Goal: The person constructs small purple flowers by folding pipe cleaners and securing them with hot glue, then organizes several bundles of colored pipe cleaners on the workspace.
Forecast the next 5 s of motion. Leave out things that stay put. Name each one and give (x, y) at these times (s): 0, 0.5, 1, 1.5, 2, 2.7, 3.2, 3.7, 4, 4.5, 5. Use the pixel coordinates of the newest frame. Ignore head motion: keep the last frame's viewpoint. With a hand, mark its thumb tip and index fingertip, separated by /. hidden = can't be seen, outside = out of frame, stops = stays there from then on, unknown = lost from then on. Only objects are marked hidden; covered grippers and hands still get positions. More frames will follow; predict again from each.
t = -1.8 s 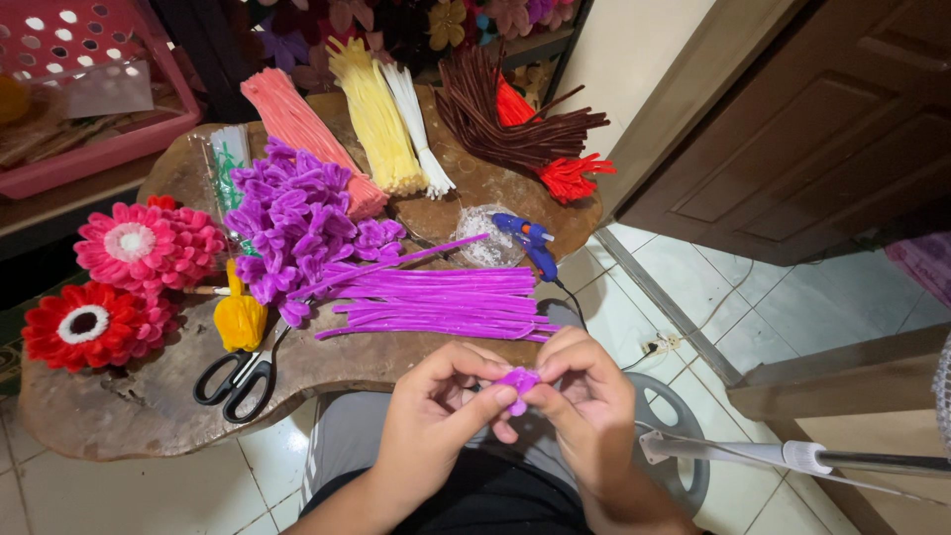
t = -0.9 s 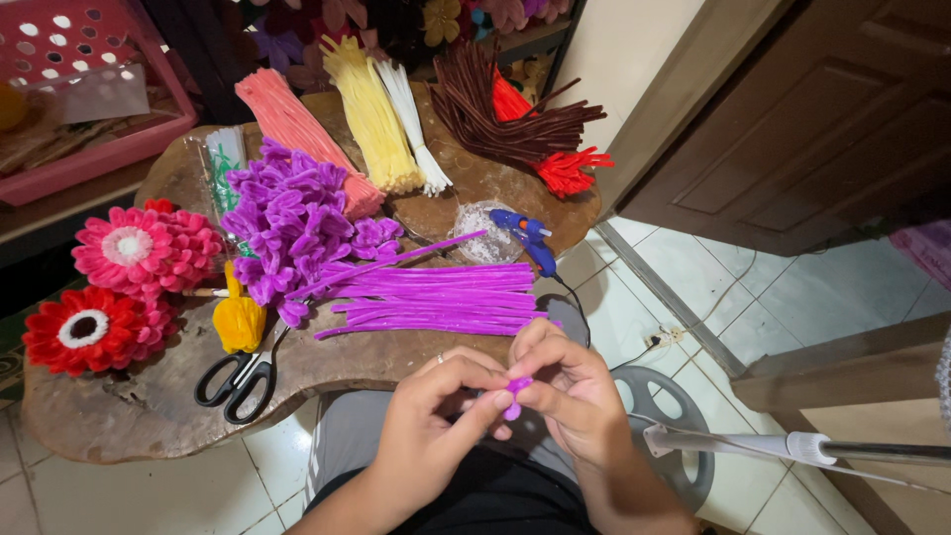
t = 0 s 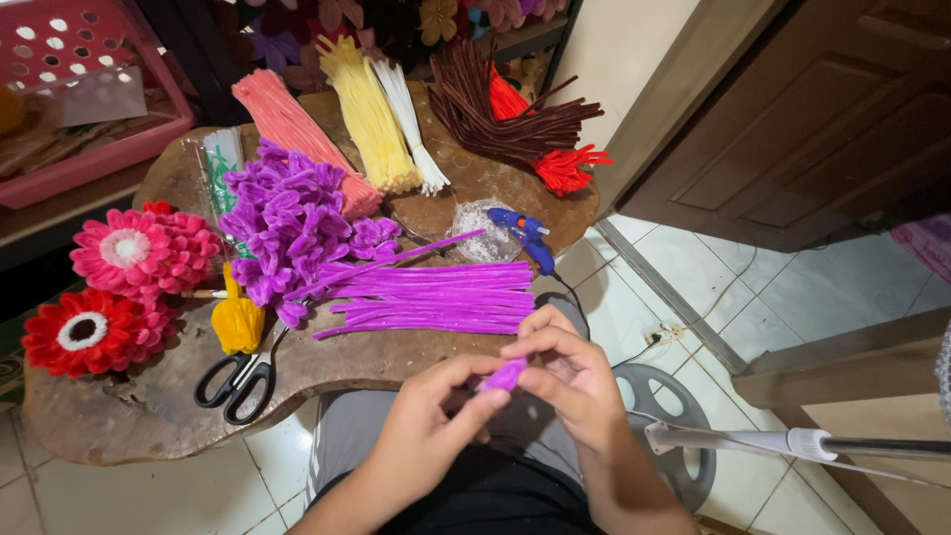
small purple pipe cleaner flower: (504, 376) (504, 367) (508, 367) (507, 358) (496, 370) (491, 337) (486, 345) (477, 363) (475, 368) stops
left hand: (506, 399)/(511, 374) (491, 375)/(499, 356) (490, 381)/(500, 361) (495, 376)/(501, 351) (488, 378)/(488, 373) (494, 372)/(487, 347) (486, 365)/(488, 354) (468, 376)/(469, 394) (475, 390)/(484, 386) (466, 387)/(476, 402) (469, 390)/(469, 422)
right hand: (519, 374)/(506, 355) (511, 369)/(511, 359) (510, 369)/(527, 333) (506, 363)/(524, 326) (502, 363)/(518, 344) (505, 349)/(513, 342) (487, 364)/(504, 352) (482, 375)/(484, 358) (481, 376)/(485, 363) (476, 381)/(485, 371) (487, 382)/(484, 364)

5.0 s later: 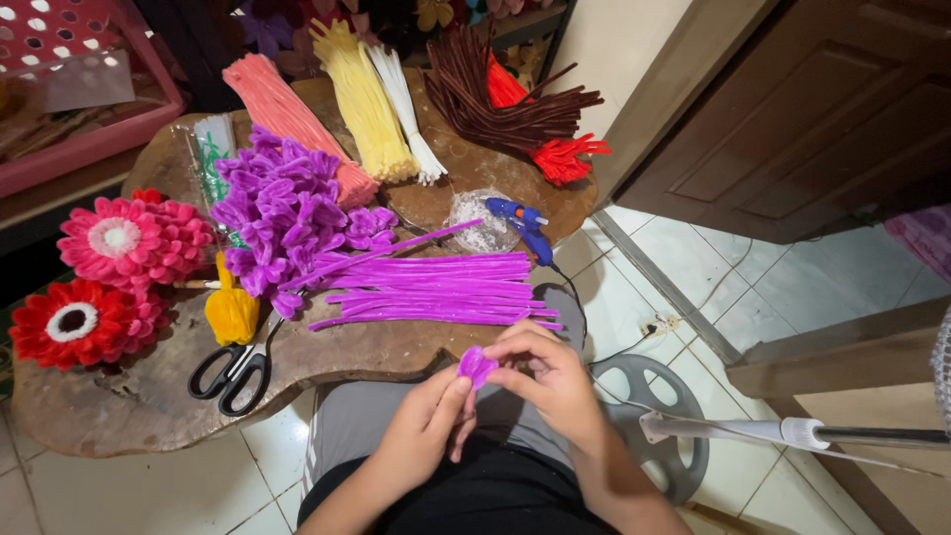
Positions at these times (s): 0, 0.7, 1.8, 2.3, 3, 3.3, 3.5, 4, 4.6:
small purple pipe cleaner flower: (475, 366) (482, 381) (473, 382) (474, 367) (466, 367) (469, 367) (469, 367) (474, 375) (485, 387)
left hand: (468, 381)/(468, 413) (474, 390)/(475, 424) (477, 387)/(473, 423) (471, 382)/(475, 413) (467, 382)/(469, 413) (469, 384)/(482, 396) (467, 383)/(480, 400) (475, 389)/(477, 420) (486, 401)/(476, 433)
right hand: (486, 374)/(483, 355) (484, 377)/(481, 361) (480, 367)/(477, 366) (478, 370)/(492, 361) (476, 373)/(486, 375) (476, 378)/(486, 379) (473, 382)/(488, 374) (489, 368)/(489, 370) (494, 395)/(492, 382)

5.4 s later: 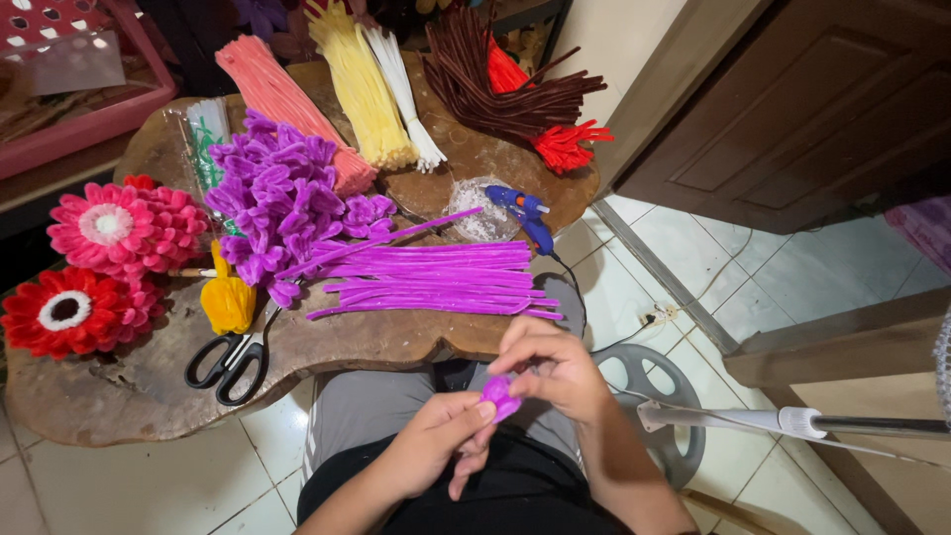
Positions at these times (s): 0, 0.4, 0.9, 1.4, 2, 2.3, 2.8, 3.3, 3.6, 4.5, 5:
small purple pipe cleaner flower: (499, 397) (506, 408) (502, 399) (477, 360) (477, 354) (466, 353) (469, 351) (464, 352) (458, 369) (242, 234) hidden
left hand: (496, 410)/(482, 443) (500, 418)/(482, 447) (496, 413)/(482, 444) (475, 376)/(478, 407) (465, 372)/(466, 381) (466, 374)/(462, 368) (467, 375)/(464, 374) (471, 373)/(458, 362) (456, 382)/(467, 391) (236, 253)/(239, 228) (253, 267)/(233, 223)
right hand: (509, 386)/(496, 369) (501, 393)/(496, 387) (512, 385)/(497, 376) (499, 382)/(500, 350) (483, 365)/(486, 367) (478, 368)/(482, 362) (480, 369)/(487, 371) (476, 370)/(483, 370) (468, 387)/(472, 359) (460, 367)/(458, 364) (460, 300)/(449, 291)

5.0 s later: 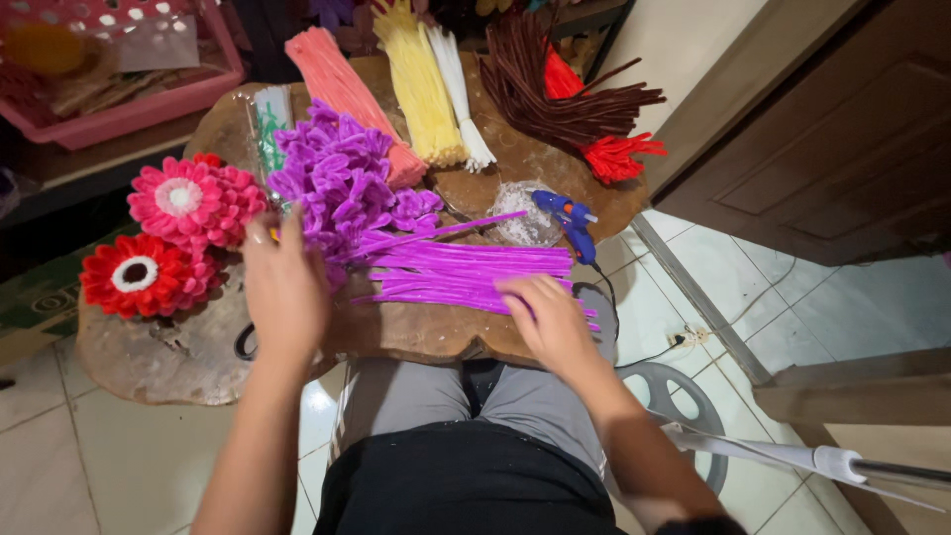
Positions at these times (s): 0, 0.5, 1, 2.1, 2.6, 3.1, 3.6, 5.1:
bundle of purple pipe cleaners: (470, 276) (470, 278) (472, 280) (552, 201) (556, 262) (542, 289) (670, 285) (455, 249)
left hand: (311, 250)/(298, 206) (446, 346)/(438, 328) (443, 342)/(438, 326) (484, 323)/(471, 264) (451, 294)/(450, 283) (504, 251)/(527, 258) (461, 196)/(470, 182) (500, 238)/(489, 237)
right hand: (507, 300)/(496, 291) (452, 314)/(450, 230) (456, 304)/(457, 273) (508, 238)/(529, 218) (534, 273)/(533, 259) (518, 297)/(520, 308) (633, 324)/(634, 315) (479, 392)/(483, 290)

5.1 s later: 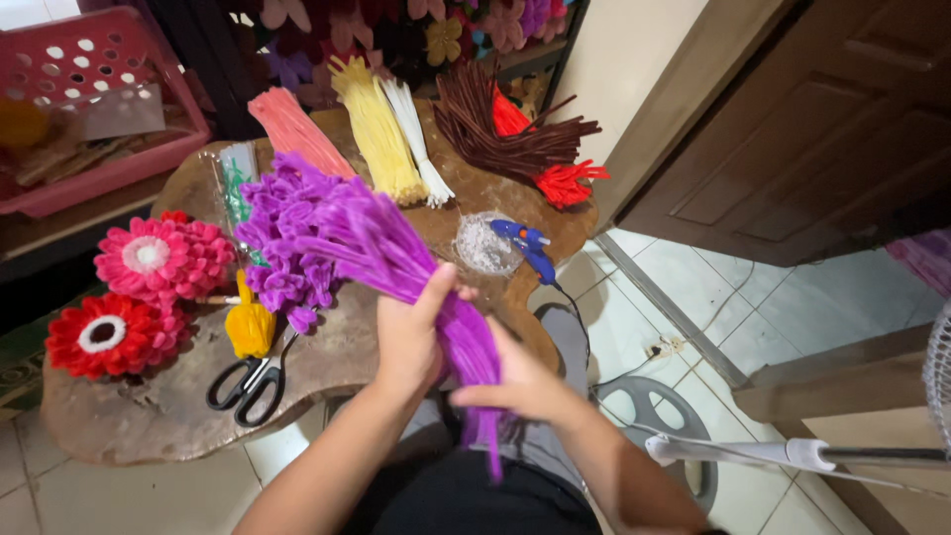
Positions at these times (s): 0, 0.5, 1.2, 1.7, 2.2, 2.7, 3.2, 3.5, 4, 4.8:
bundle of purple pipe cleaners: (416, 282) (480, 60) (506, 134) (502, 138) (502, 134) (504, 142) (558, 84) (625, 87) (718, 86) (525, 50)
bundle of brown pipe cleaners: (499, 144) (499, 144) (499, 144) (499, 144) (499, 144) (499, 144) (499, 144) (505, 146) (497, 158) (434, 94)
left hand: (454, 268)/(444, 268) (363, 279)/(386, 287) (432, 332)/(433, 324) (432, 330)/(434, 325) (433, 331)/(434, 327) (434, 332)/(436, 327) (488, 198)/(487, 144) (495, 187)/(519, 138) (492, 193)/(497, 160) (413, 28)/(427, 40)
right hand: (448, 416)/(446, 319) (565, 132)/(563, 70) (522, 171)/(533, 131) (503, 170)/(543, 127) (516, 152)/(525, 142) (499, 186)/(522, 120) (559, 124)/(565, 73) (623, 149)/(634, 89) (679, 136)/(703, 107) (533, 116)/(557, 53)

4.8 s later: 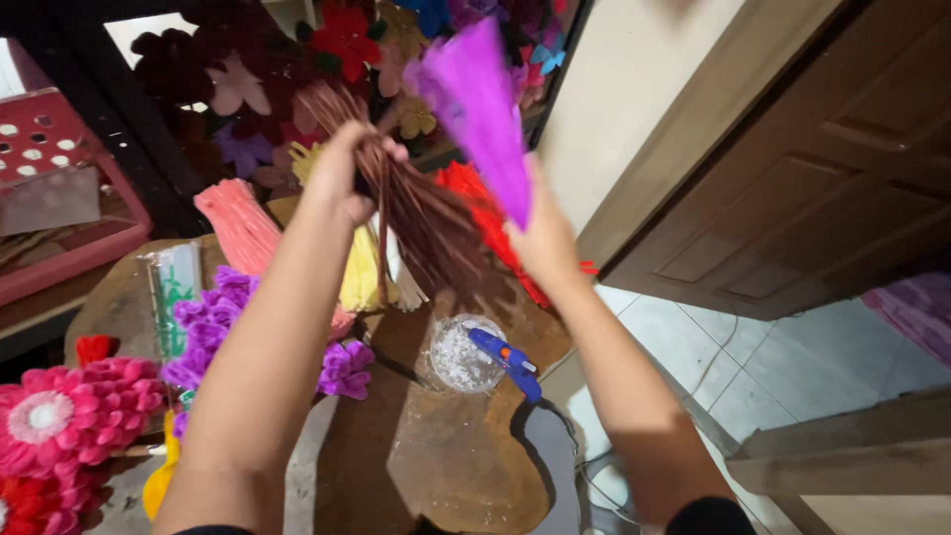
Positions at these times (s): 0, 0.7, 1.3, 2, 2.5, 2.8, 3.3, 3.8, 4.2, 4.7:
bundle of purple pipe cleaners: (498, 149) (459, 251) (457, 262) stops
bundle of brown pipe cleaners: (398, 193) (409, 238) (350, 221) stops
blue hot glue gun: (510, 360) (510, 360) (510, 360) (510, 360) (510, 360) (510, 360) (510, 360) (510, 360) (510, 360) (500, 393)
small purple pipe cleaner bud: hidden hidden hidden hidden (295, 432) (289, 433) (342, 452) stops
small purple pipe cleaner flower: hidden hidden hidden hidden (342, 390) (342, 390) (342, 390) (344, 390) (363, 417) (371, 454)
left hand: (374, 126)/(390, 138) (396, 183)/(405, 193) (332, 189)/(341, 196) (377, 298)/(332, 269) (357, 518)/(358, 494) (318, 441)/(283, 442) (307, 451)/(301, 442) (335, 458)/(336, 426) (336, 460)/(338, 428) (321, 458)/(321, 436)
right hand: (507, 224)/(533, 160) (483, 284)/(475, 236) (564, 301)/(556, 275) (583, 422)/(577, 415) (450, 500)/(457, 503) (444, 487)/(452, 492) (444, 491)/(450, 495) (356, 409)/(358, 394) (375, 404)/(364, 394) (499, 432)/(480, 419)

